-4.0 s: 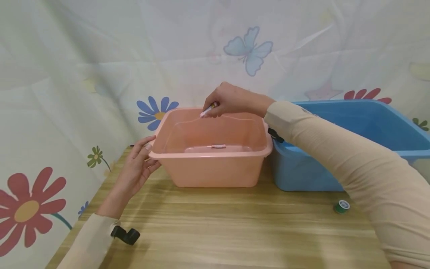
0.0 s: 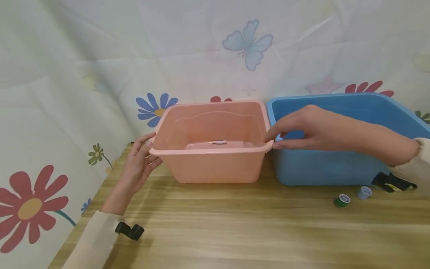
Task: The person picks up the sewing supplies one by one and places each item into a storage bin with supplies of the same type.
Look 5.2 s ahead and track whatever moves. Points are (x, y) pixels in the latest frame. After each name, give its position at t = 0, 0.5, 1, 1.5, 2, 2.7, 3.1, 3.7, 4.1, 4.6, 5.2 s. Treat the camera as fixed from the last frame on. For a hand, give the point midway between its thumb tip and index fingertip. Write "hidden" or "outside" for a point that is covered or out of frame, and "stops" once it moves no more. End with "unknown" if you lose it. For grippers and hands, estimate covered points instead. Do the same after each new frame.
green thread spool: (342, 201) (342, 201) (342, 201) (342, 201) (342, 201) (342, 200) (343, 199) (338, 197) (340, 197) (342, 191) (337, 187)
right hand: (264, 147) (293, 193) (312, 200) (327, 194) (332, 197) (330, 198) (331, 199) (322, 195) (322, 194) (326, 188) (322, 184)

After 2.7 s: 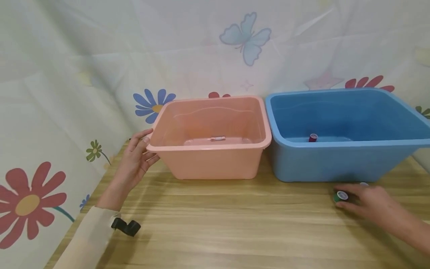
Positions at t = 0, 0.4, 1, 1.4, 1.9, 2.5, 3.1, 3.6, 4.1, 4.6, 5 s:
green thread spool: (340, 197) (341, 196) (336, 194) (338, 194) (341, 187) (335, 183) (331, 167) (339, 157) (349, 147) (350, 139) (349, 135)
right hand: (328, 195) (330, 196) (321, 191) (321, 191) (324, 185) (320, 181) (316, 167) (322, 158) (331, 147) (332, 139) (332, 135)

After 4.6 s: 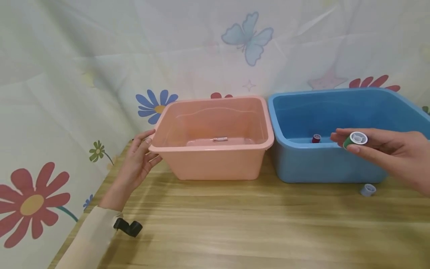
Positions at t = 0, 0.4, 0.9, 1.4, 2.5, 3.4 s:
green thread spool: (355, 140) (354, 136) (355, 131) (353, 129) (345, 111) (331, 94)
right hand: (336, 139) (336, 135) (337, 132) (334, 131) (328, 118) (319, 99)

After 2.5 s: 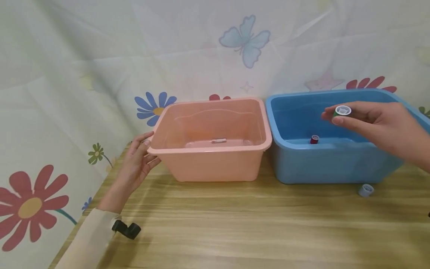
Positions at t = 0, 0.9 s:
green thread spool: (341, 112) (327, 95)
right hand: (325, 119) (316, 100)

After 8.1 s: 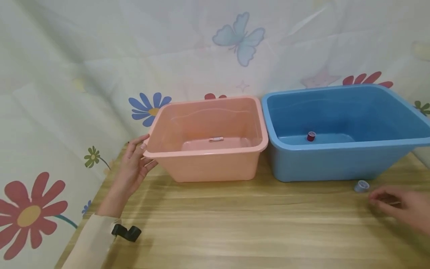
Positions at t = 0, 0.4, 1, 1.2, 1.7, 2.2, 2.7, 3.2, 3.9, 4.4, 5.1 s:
light blue thread spool: (361, 186) (361, 186) (356, 189) (355, 190) (355, 184) (360, 179) (356, 179) (355, 172) (349, 157) (354, 142) (351, 134)
right hand: (360, 196) (360, 185) (344, 187) (343, 188) (344, 182) (346, 178) (346, 179) (344, 172) (338, 160) (341, 143) (339, 136)

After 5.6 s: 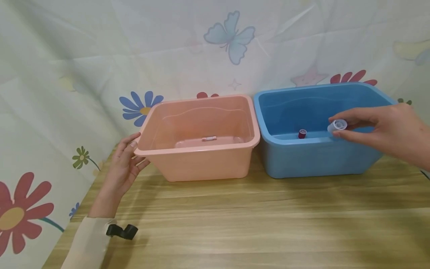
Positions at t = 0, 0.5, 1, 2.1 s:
light blue thread spool: (337, 127) (341, 122) (339, 118) (328, 86)
right hand: (326, 130) (328, 129) (325, 122) (314, 90)

